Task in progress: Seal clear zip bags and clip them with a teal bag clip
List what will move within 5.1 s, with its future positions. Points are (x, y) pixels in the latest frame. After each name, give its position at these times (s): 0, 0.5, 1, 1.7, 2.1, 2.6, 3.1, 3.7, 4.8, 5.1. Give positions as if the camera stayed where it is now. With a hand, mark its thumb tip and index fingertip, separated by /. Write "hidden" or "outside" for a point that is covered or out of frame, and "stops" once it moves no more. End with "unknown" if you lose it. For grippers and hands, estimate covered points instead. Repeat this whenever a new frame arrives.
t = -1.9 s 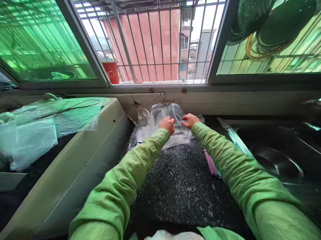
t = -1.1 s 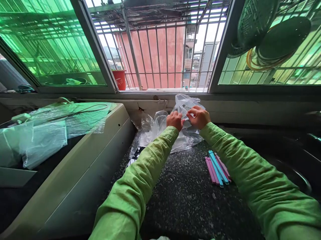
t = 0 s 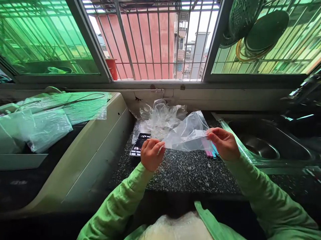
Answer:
clear zip bag: (188, 133) (186, 134) (186, 139) (191, 140) (191, 145) (182, 153) (171, 160) (181, 159) (193, 134) (193, 132)
left hand: (164, 145)/(164, 143) (162, 152)/(164, 151) (172, 162)/(176, 163) (166, 151)/(169, 150) (161, 149)/(164, 147) (158, 140)/(162, 138) (158, 129)/(159, 129) (157, 129)/(156, 131) (164, 146)/(162, 146) (176, 153)/(176, 159)
right hand: (210, 134)/(208, 134) (204, 136)/(206, 137) (211, 134)/(207, 137) (207, 129)/(205, 130) (212, 130)/(209, 138) (209, 138)/(203, 135) (198, 165)/(198, 164) (204, 152)/(206, 155) (209, 142)/(207, 142) (210, 138)/(208, 137)

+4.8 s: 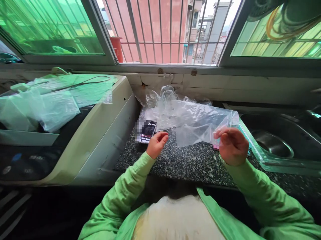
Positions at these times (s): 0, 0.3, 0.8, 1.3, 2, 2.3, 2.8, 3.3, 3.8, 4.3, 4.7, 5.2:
clear zip bag: (205, 125) (203, 122) (193, 122) (192, 142) (196, 140) (200, 138) (195, 145) (194, 140) (189, 143) (192, 142) (196, 129) (202, 129)
left hand: (170, 136)/(168, 135) (183, 143)/(182, 149) (170, 141)/(167, 148) (181, 124)/(176, 131) (174, 144)/(175, 151) (167, 147)/(167, 155) (160, 143)/(160, 151) (165, 135)/(163, 132) (172, 127)/(167, 133) (184, 126)/(181, 131) (166, 146)/(166, 139) (166, 142)/(165, 145)
right hand: (223, 135)/(220, 135) (225, 131)/(223, 130) (230, 118)/(228, 119) (206, 145)/(201, 136) (222, 139)/(223, 147) (231, 142)/(229, 144) (221, 149)/(222, 148) (224, 132)/(227, 131) (215, 131)/(214, 128) (185, 124)/(187, 126) (205, 110)/(208, 112) (212, 109)/(213, 110)

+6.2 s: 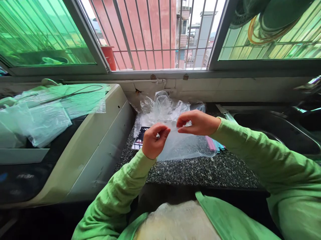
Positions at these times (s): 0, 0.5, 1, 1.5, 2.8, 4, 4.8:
clear zip bag: (185, 142) (186, 150) (191, 136) (191, 147) (188, 160) (192, 158) (187, 157)
left hand: (170, 130)/(169, 134) (162, 145)/(163, 150) (172, 126)/(172, 129) (174, 131)/(172, 127) (175, 137)/(174, 140) (173, 138)/(175, 131) (175, 136)/(174, 139)
right hand: (179, 130)/(179, 129) (192, 135)/(193, 138) (198, 122)/(197, 125) (193, 128)/(193, 131) (184, 135)/(184, 137) (196, 130)/(196, 132) (191, 128)/(189, 127)

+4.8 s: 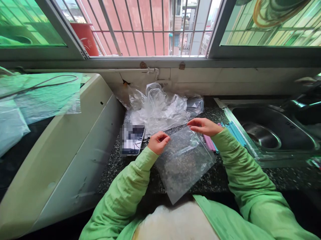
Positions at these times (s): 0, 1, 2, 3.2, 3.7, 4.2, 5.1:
clear zip bag: (185, 162) (188, 170) (179, 170) (184, 173) (194, 176) (193, 183) (198, 181)
left hand: (170, 138)/(169, 141) (177, 146)/(173, 146) (159, 143)/(157, 145) (192, 142)/(189, 144) (189, 139)/(187, 141) (194, 149)/(189, 156) (186, 141)/(181, 146)
right hand: (188, 129)/(186, 126) (182, 138)/(183, 139) (209, 146)/(207, 148) (201, 141)/(198, 139) (200, 147)/(201, 151) (195, 155)/(199, 158) (195, 154)/(197, 156)

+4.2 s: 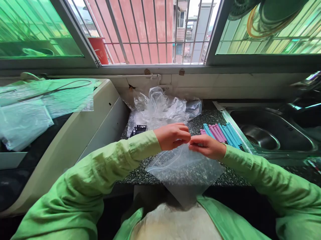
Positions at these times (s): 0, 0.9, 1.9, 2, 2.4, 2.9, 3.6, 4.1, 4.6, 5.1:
clear zip bag: (187, 170) (191, 169) (189, 164) (191, 164) (194, 160) (193, 154) (184, 158) (181, 164) stops
left hand: (187, 141)/(183, 147) (181, 134)/(177, 139) (176, 145)/(174, 146) (178, 145)/(175, 146) (174, 147)/(171, 147) (169, 152)/(164, 153) (176, 133)/(173, 136) (170, 136)/(168, 139) (171, 137)/(168, 140) (173, 139)/(170, 139)
right hand: (189, 147)/(193, 150) (189, 147)/(192, 150) (195, 139)/(196, 140) (195, 139)/(194, 137) (196, 130)/(197, 132) (193, 123)/(194, 125) (192, 133)/(191, 129) (176, 138)/(176, 137) (176, 139)/(177, 141) (175, 140)/(177, 142)

